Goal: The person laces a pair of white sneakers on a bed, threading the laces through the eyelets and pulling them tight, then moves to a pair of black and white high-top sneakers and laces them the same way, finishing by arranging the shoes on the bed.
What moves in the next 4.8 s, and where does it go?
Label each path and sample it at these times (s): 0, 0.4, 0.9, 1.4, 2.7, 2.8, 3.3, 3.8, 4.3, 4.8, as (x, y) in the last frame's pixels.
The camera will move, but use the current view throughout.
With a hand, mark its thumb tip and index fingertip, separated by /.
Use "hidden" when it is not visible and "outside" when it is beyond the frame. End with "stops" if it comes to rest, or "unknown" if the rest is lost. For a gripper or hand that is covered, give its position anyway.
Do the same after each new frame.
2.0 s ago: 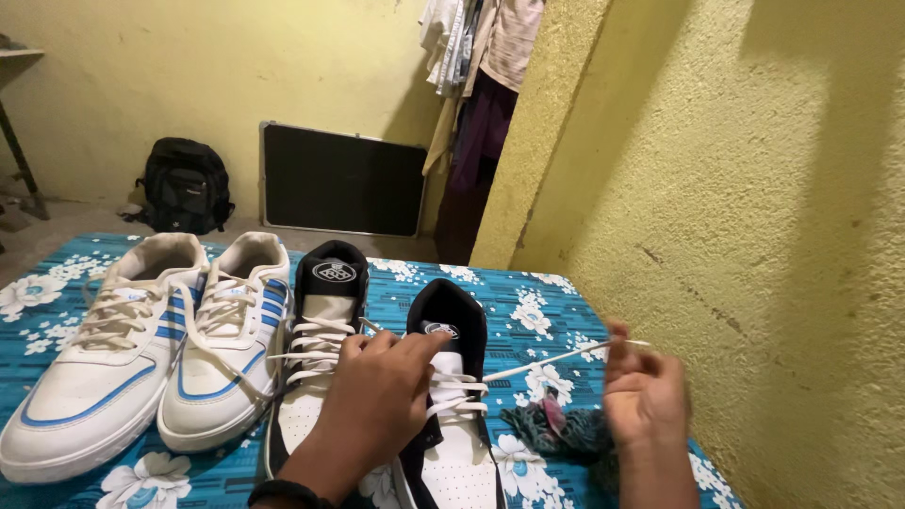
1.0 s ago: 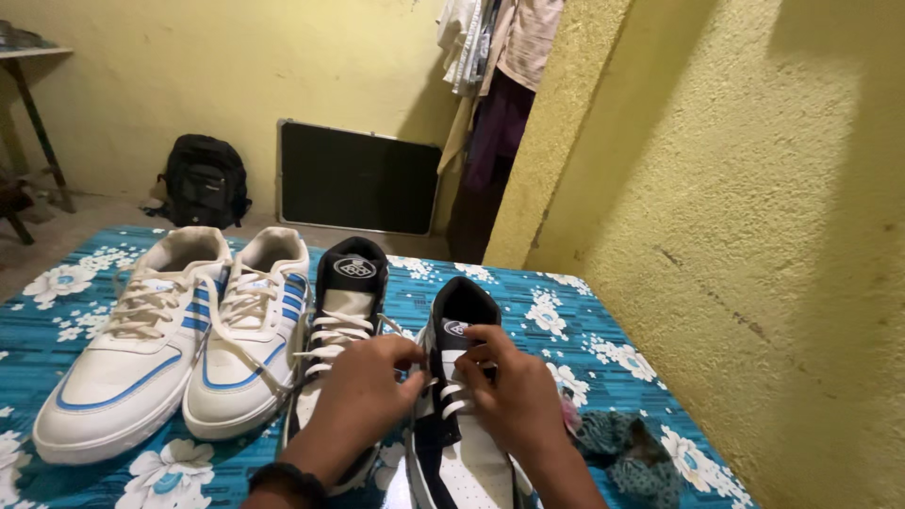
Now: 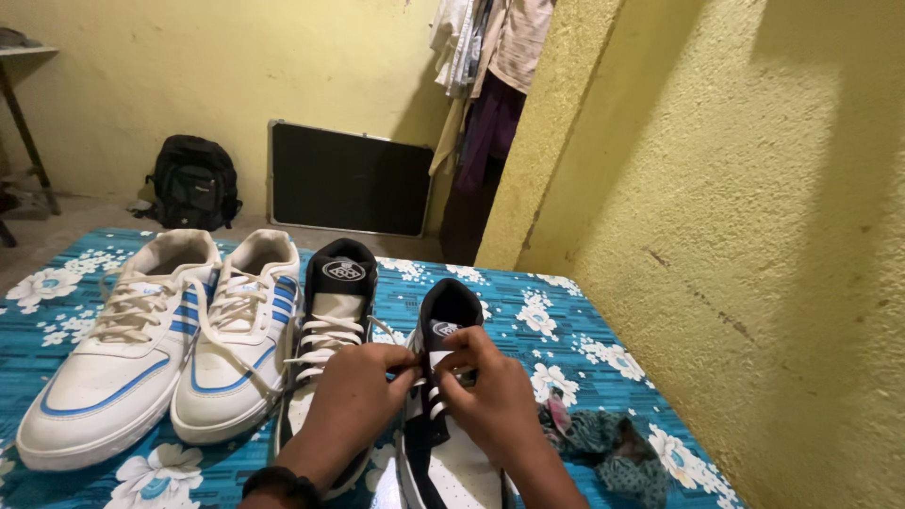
white shoelace: (436, 389) (436, 386) (437, 388) (429, 383) (457, 387) (463, 386) (475, 394) (479, 378) (484, 383) (484, 384)
left hand: (418, 373)/(418, 363) (418, 371)/(418, 358) (385, 318)/(377, 317) (207, 276)/(199, 280) (424, 325)/(401, 344) (466, 324)/(445, 351) (471, 321)/(463, 371) (471, 359)/(468, 354) (476, 368)/(462, 374) (473, 366)/(467, 371)
right hand: (444, 374)/(452, 349) (440, 369)/(452, 356) (461, 361)/(481, 315) (475, 353)/(483, 318) (513, 331)/(509, 328) (518, 334)/(512, 329) (487, 355)/(480, 348) (491, 343)/(489, 345) (499, 347)/(487, 358) (498, 361)/(485, 361)

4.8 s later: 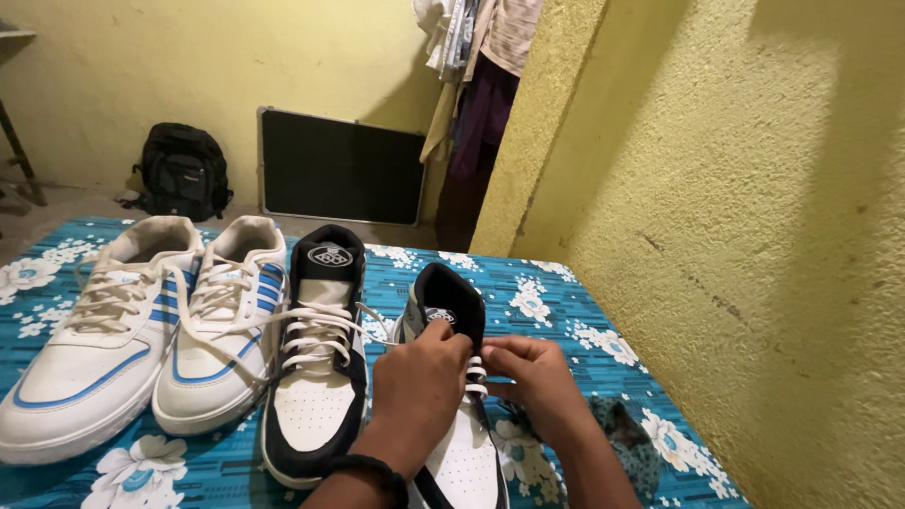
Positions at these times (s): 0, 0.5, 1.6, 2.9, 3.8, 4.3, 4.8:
black and white high-top sneaker: (455, 393) (451, 390) (447, 391) (454, 385) (444, 372) (508, 313) (357, 312)
black and white high-top sneaker: (317, 353) (317, 353) (317, 353) (317, 353) (317, 353) (404, 340) (457, 339)
white shoelace: (475, 370) (470, 361) (444, 371) stops
left hand: (466, 354)/(460, 358) (451, 360)/(430, 299) (404, 324)/(407, 309) (498, 428)/(415, 290) (278, 311)/(256, 307) (434, 380)/(366, 317) outside/(307, 502)
right hand: (492, 348)/(478, 348) (574, 317)/(560, 326) (464, 341)/(473, 315) (443, 310)/(458, 308) (439, 348)/(481, 320) (531, 279)/(527, 276) (380, 274)/(404, 277)

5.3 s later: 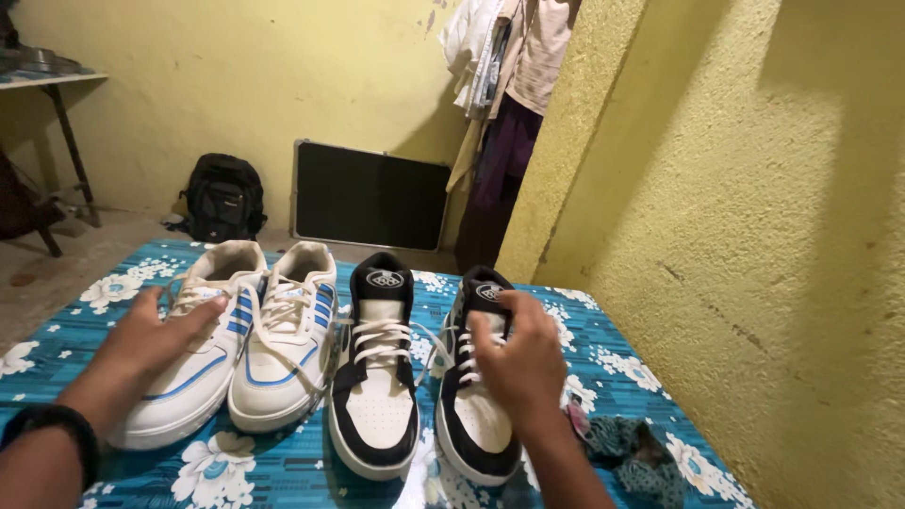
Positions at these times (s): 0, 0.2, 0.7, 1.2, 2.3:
black and white high-top sneaker: (376, 368) (376, 368) (376, 368) (376, 368) (438, 335)
black and white high-top sneaker: (478, 375) (478, 371) (503, 366) (500, 360) (508, 346)
white sneaker with blue stripes: (191, 341) (192, 342) (268, 344) (273, 343) (276, 331)
white sneaker with blue stripes: (284, 335) (284, 335) (284, 335) (284, 335) (362, 340)
left hand: (225, 301)/(174, 291) (233, 325)/(195, 307) (307, 331)/(263, 310) (369, 338)/(316, 273) (402, 394)/(383, 344)
right hand: (476, 323)/(505, 305) (481, 347)/(529, 322) (499, 343)/(517, 315) (475, 335)/(497, 298) (409, 361)/(442, 324)

